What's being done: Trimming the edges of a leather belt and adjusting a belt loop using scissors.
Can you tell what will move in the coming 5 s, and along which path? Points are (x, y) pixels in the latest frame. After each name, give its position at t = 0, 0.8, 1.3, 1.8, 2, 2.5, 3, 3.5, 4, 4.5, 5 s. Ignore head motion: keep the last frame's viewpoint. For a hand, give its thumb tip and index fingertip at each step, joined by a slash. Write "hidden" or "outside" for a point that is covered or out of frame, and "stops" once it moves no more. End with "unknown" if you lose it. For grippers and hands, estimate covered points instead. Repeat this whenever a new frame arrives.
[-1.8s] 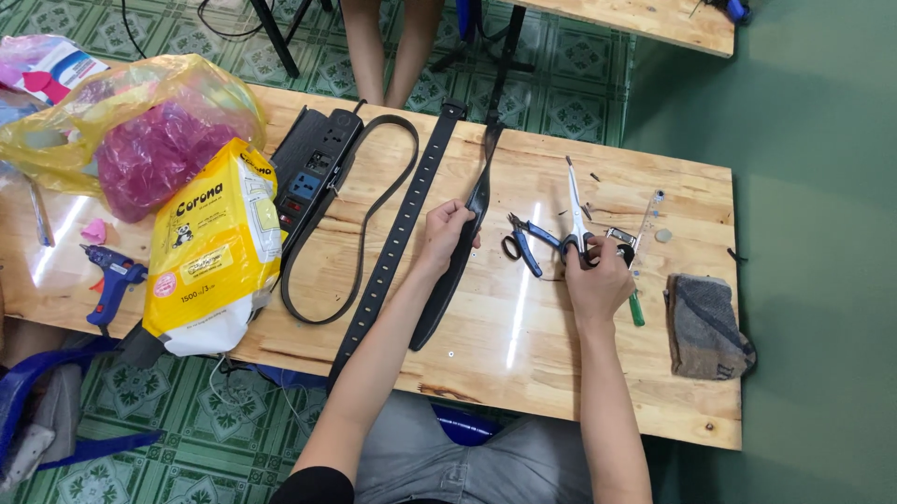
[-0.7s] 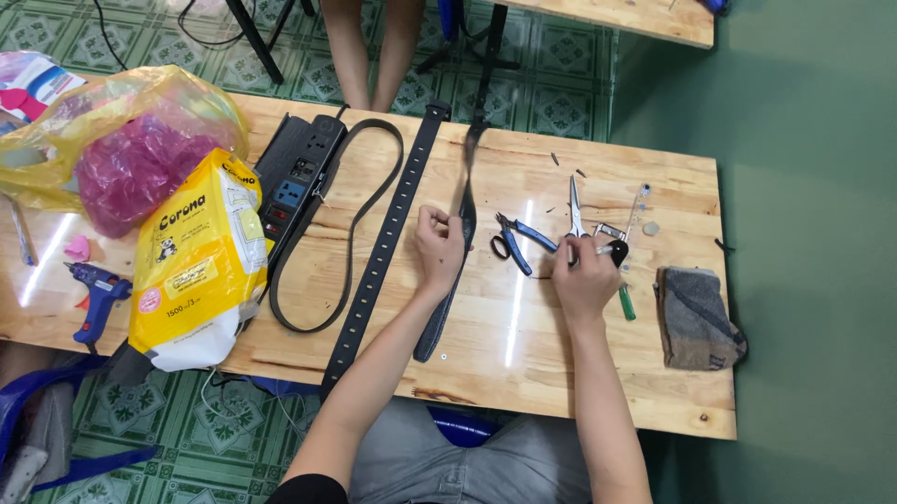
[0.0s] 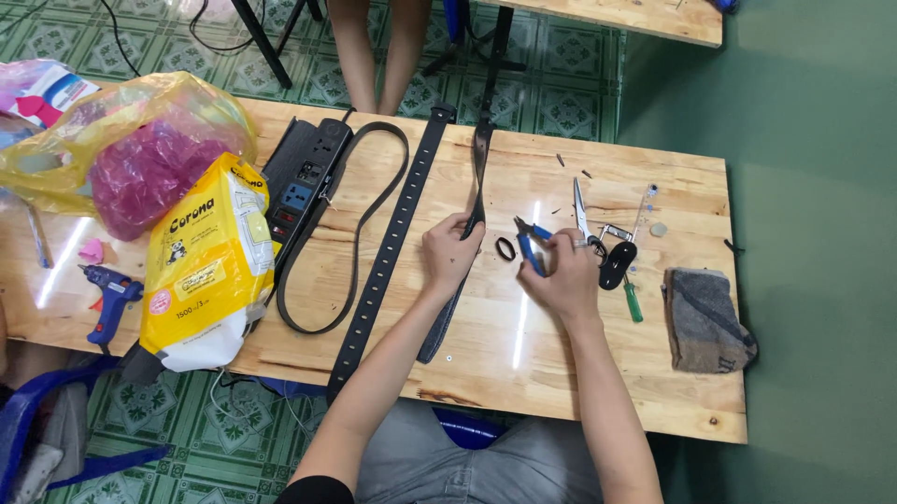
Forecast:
black leather belt: (478, 209) (477, 211) (479, 213) (478, 213) (477, 213) (477, 214) (469, 208) (472, 210) (480, 206) (498, 214) (502, 220)
blue-handled cutting pliers: (531, 238) (556, 219) (588, 223) (582, 221) (582, 221) (574, 223) (557, 231) (557, 231) (572, 222) (532, 242) (532, 246)
left hand: (479, 226)/(474, 216) (479, 226)/(477, 228) (477, 229)/(475, 228) (476, 228)/(472, 232) (469, 227)/(465, 231) (476, 231)/(472, 241) (470, 222)/(465, 232) (475, 223)/(466, 236) (484, 219)/(480, 217) (495, 234)/(497, 220) (499, 240)/(505, 228)
right hand: (526, 265)/(548, 251) (564, 242)/(566, 229) (600, 252)/(585, 221) (592, 250)/(579, 218) (591, 250)/(580, 220) (581, 255)/(573, 222) (563, 261)/(558, 230) (560, 260)/(559, 228) (562, 248)/(574, 224) (529, 260)/(528, 237) (528, 264)/(525, 243)

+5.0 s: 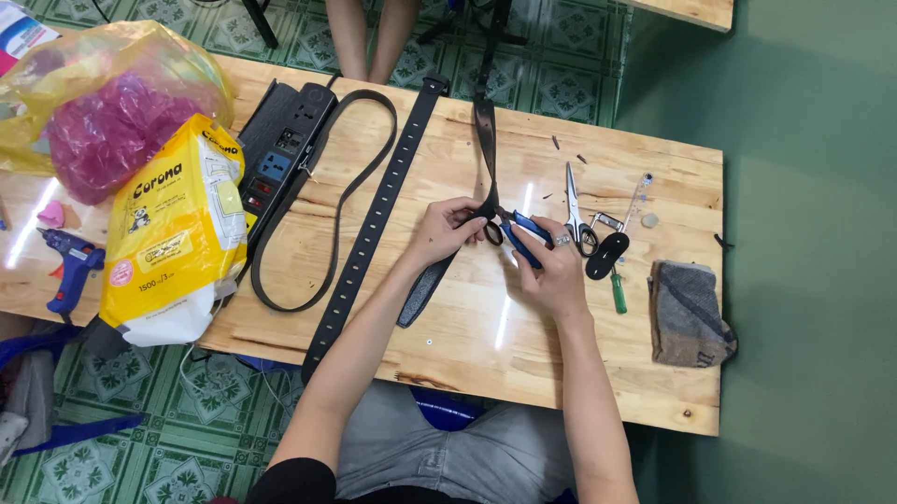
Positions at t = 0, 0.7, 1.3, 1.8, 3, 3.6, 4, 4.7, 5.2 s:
black leather belt: (491, 202) (494, 205) (499, 201) (486, 203) (475, 199) (472, 195) (470, 191) (470, 185) (483, 188)
blue-handled cutting pliers: (520, 230) (520, 227) (522, 232) (491, 215) (499, 204) (481, 199) (490, 210) (515, 213) (514, 224)
left hand: (486, 222)/(492, 210) (485, 221)/(497, 199) (486, 223)/(502, 201) (475, 218)/(486, 194) (469, 213)/(477, 185) (465, 208)/(474, 181) (469, 207)/(475, 179) (472, 202)/(471, 190) (472, 207)/(477, 194)
right hand: (514, 249)/(512, 227) (526, 246)/(517, 241) (528, 238)/(521, 228) (510, 235)/(504, 229) (493, 225)/(490, 210) (497, 217)/(482, 207) (498, 192)/(490, 191) (513, 228)/(525, 205) (507, 240)/(525, 219)

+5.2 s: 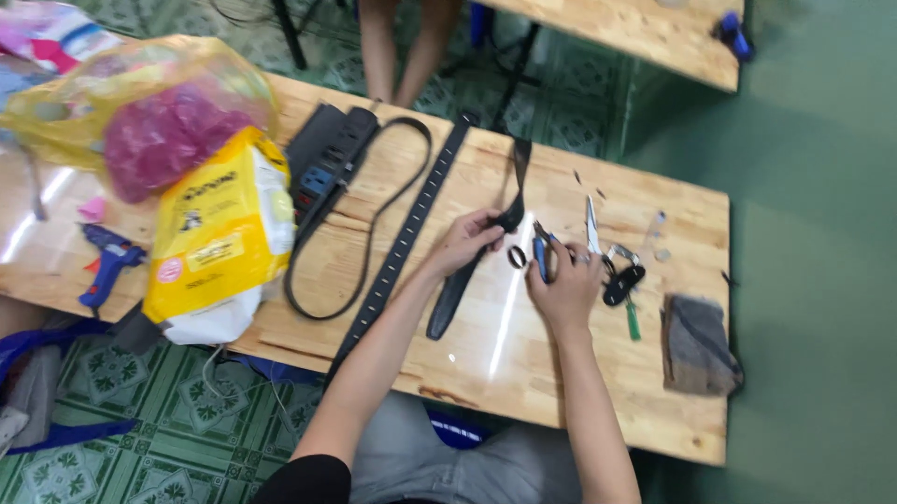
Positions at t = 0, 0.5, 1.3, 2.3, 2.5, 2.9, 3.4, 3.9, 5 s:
black leather belt: (513, 213) (538, 235) (541, 241) (541, 248) (526, 243) (500, 220) stops
black-handled scissors: (593, 241) (593, 241) (593, 241) (593, 241) (593, 241) (593, 241) (595, 242) (595, 241) (548, 246)
blue-handled cutting pliers: (542, 248) (551, 258) (563, 241) stops
left hand: (502, 230)/(506, 217) (519, 252)/(529, 244) (518, 259)/(534, 260) (521, 248)/(529, 258) (520, 255)/(524, 249) (503, 223)/(504, 212) (511, 225)/(514, 202) (506, 232)/(504, 205) (510, 232)/(506, 221)
right hand: (533, 262)/(552, 244) (532, 261)/(557, 234) (523, 264)/(543, 237) (520, 267)/(548, 233) (521, 271)/(541, 237) (559, 253)/(564, 242) (576, 255)/(587, 247) (572, 256)/(582, 249) (548, 262)/(573, 231)

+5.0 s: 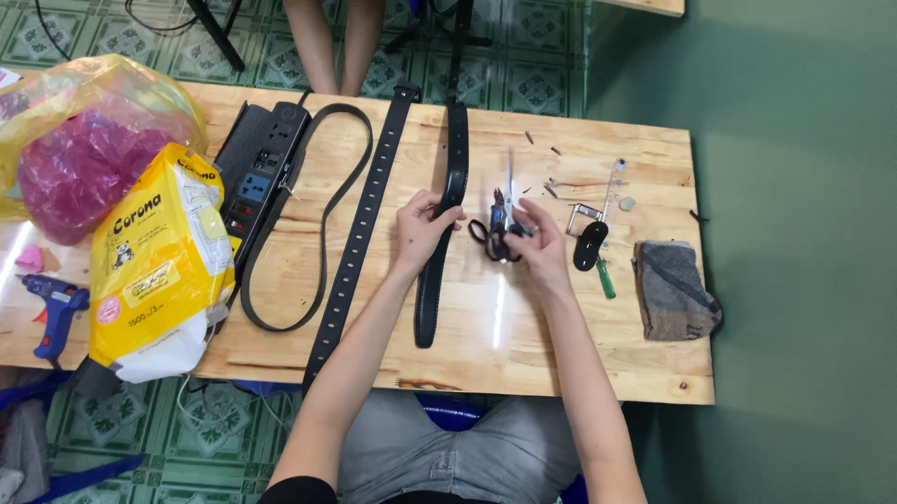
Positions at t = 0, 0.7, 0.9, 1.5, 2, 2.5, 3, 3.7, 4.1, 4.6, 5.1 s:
black-handled scissors: (507, 217) (513, 223) (514, 223) (521, 215) (525, 218) (500, 233) (497, 232) (495, 232) (495, 233) (490, 232) (495, 223)
left hand: (463, 209)/(458, 199) (475, 218)/(472, 222) (466, 214)/(473, 215) (483, 225)/(481, 225) (468, 213)/(470, 208) (457, 209)/(452, 194) (455, 211)/(454, 196) (459, 217)/(458, 198) (449, 204)/(464, 196) (441, 198)/(460, 192) (452, 203)/(453, 198)
right hand: (506, 234)/(527, 197) (508, 230)/(514, 219) (510, 229)/(517, 220) (519, 225)/(535, 221) (522, 224)/(526, 216) (504, 235)/(501, 229) (502, 235)/(499, 231) (501, 233)/(500, 231) (502, 235)/(500, 232) (498, 235)/(501, 231) (525, 232)/(535, 223)

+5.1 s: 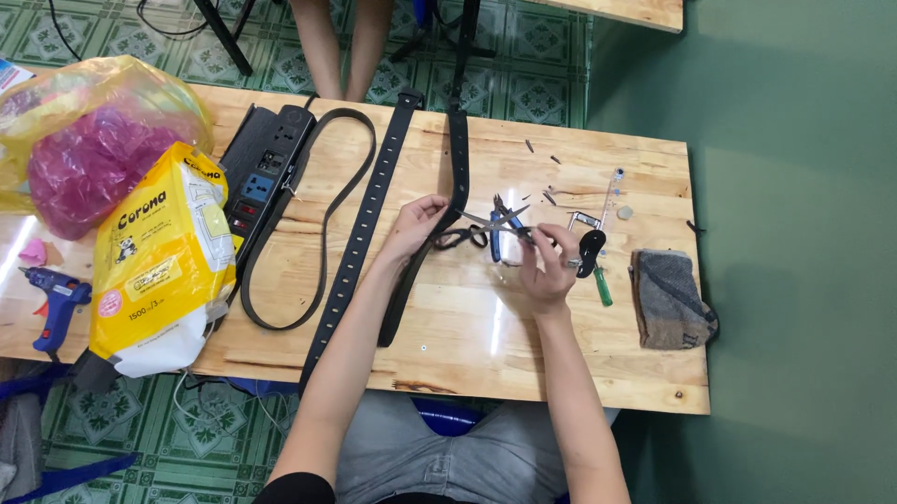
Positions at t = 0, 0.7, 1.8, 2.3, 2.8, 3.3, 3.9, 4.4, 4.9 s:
small black belt loop: (478, 235) (478, 235) (478, 235) (478, 235) (478, 235) (478, 235) (478, 235) (440, 262) (412, 283)
right hand: (522, 238)/(532, 229) (527, 236)/(539, 235) (508, 269)/(522, 245) (526, 255)/(540, 256) (550, 235)/(543, 229) (521, 248)/(539, 234) (517, 263)/(522, 236) (534, 252)/(539, 235) (531, 240)/(530, 257)

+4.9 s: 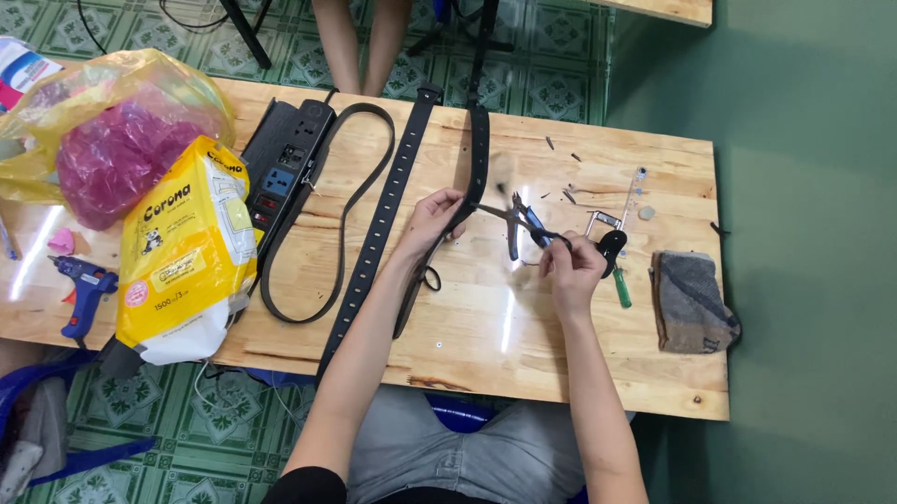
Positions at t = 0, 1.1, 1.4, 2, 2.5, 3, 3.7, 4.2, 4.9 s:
black-handled scissors: (512, 217) (509, 229) (512, 216) (504, 220) (514, 237) (508, 226) (514, 210) (510, 209) (501, 211)
right hand: (552, 239)/(551, 256) (569, 241)/(554, 234) (556, 239)/(542, 246) (527, 265)/(540, 238) (551, 255)/(555, 228) (562, 252)/(555, 230) (582, 237)/(557, 228) (566, 239)/(582, 214) (543, 248)/(554, 223)

